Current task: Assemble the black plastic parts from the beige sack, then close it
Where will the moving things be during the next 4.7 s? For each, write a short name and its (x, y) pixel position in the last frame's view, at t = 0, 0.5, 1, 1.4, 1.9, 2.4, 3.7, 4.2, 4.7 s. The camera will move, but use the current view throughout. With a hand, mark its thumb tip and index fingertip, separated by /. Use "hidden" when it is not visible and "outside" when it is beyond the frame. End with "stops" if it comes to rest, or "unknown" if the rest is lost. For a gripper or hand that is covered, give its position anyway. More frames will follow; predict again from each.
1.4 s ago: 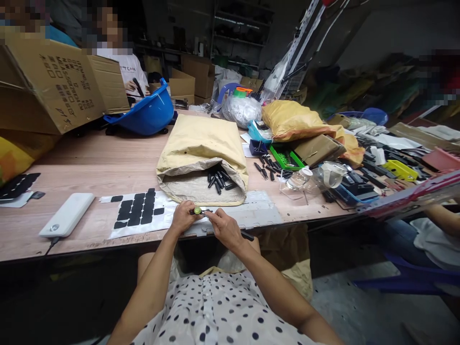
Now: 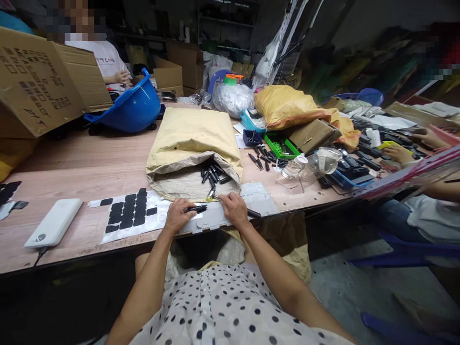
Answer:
small hammer with yellow tip and black handle: (234, 206) (234, 204) (234, 204) (234, 206) (233, 206) (234, 205) (224, 219) (237, 207) (237, 207)
black plastic part: hidden hidden hidden (202, 175) (193, 174) (195, 208) stops
right hand: (222, 201)/(216, 197) (221, 201)/(216, 196) (221, 201)/(216, 196) (220, 202)/(215, 196) (220, 202)/(215, 197) (221, 201)/(216, 196) (212, 210)/(204, 203) (223, 199)/(218, 195) (223, 202)/(219, 196)

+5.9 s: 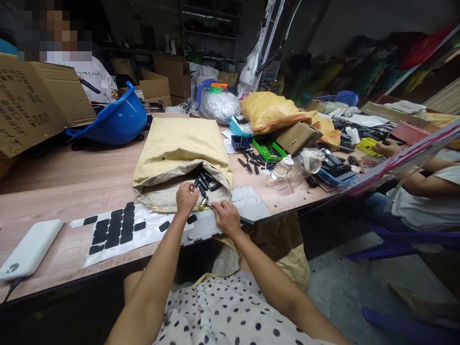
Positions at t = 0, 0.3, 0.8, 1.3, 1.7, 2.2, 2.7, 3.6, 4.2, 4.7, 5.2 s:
small hammer with yellow tip and black handle: (228, 213) (227, 212) (229, 213) (218, 228) (218, 230) (223, 213) (227, 211) (225, 211) (224, 212) (227, 211) (211, 227)
black plastic part: (195, 186) (192, 183) (186, 220) (188, 218) (188, 218) (188, 219) (187, 219) hidden hidden hidden hidden
black plastic part: hidden hidden hidden hidden hidden hidden hidden hidden (192, 189) (186, 219) (183, 218)
left hand: (195, 191)/(197, 188) (192, 188)/(192, 187) (186, 223)/(188, 219) (189, 221)/(189, 219) (190, 221)/(190, 219) (189, 222)/(190, 218) (188, 221)/(189, 218) (205, 204)/(202, 208) (193, 196)/(191, 196) (184, 221)/(185, 218) (185, 220)/(185, 221)
right hand: (214, 209)/(210, 204) (214, 210)/(210, 204) (216, 209)/(211, 204) (205, 219)/(195, 213) (205, 222)/(194, 216) (213, 210)/(204, 204) (213, 210)/(206, 206) (212, 210)/(206, 206) (212, 210)/(206, 205) (214, 209)/(206, 205) (197, 224)/(185, 219)

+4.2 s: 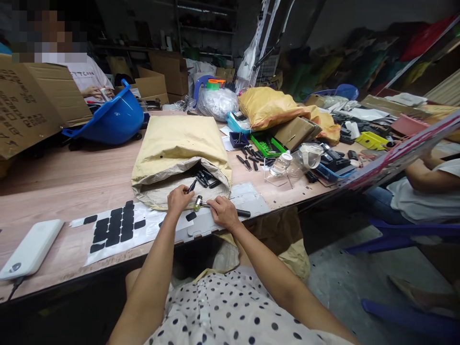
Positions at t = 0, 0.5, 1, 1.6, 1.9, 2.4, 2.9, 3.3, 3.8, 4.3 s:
small hammer with yellow tip and black handle: (224, 209) (226, 208) (210, 224) (217, 220) (227, 207) stops
black plastic part: (191, 187) (186, 216) (183, 216) (188, 215) (188, 215) (187, 216) hidden hidden hidden hidden
left hand: (192, 193)/(190, 194) (184, 219)/(185, 215) (185, 218)/(185, 218) (184, 218)/(186, 215) (183, 219)/(185, 215) (183, 218)/(185, 216) (200, 255)/(202, 257) (209, 231)/(210, 233) (205, 184)/(201, 185) (187, 216)/(188, 213)
right hand: (212, 207)/(205, 203) (214, 206)/(206, 202) (197, 221)/(185, 216) (204, 215)/(194, 209) (214, 203)/(207, 200) stops

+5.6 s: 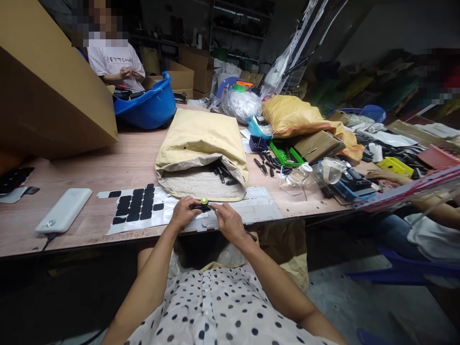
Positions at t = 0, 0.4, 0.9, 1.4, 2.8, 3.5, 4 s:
small hammer with yellow tip and black handle: (230, 220) (242, 202) (240, 202) (239, 202) (240, 203) (239, 203) (276, 200)
beige sack: (203, 152) (203, 152) (203, 152) (203, 152) (218, 150) (213, 153) (207, 158)
black plastic part: (201, 207) (201, 208) (210, 230) hidden hidden hidden hidden
left hand: (199, 210)/(201, 204) (199, 211)/(201, 207) (211, 232)/(214, 231) (210, 256)/(213, 250) (203, 153)/(207, 151) (186, 154)/(187, 148) (210, 190)/(208, 182)
right hand: (218, 211)/(208, 203) (229, 195)/(223, 191) (228, 197)/(222, 192) (227, 197)/(222, 192) (228, 199)/(224, 194) (229, 200)/(222, 194) (269, 188)/(265, 183)

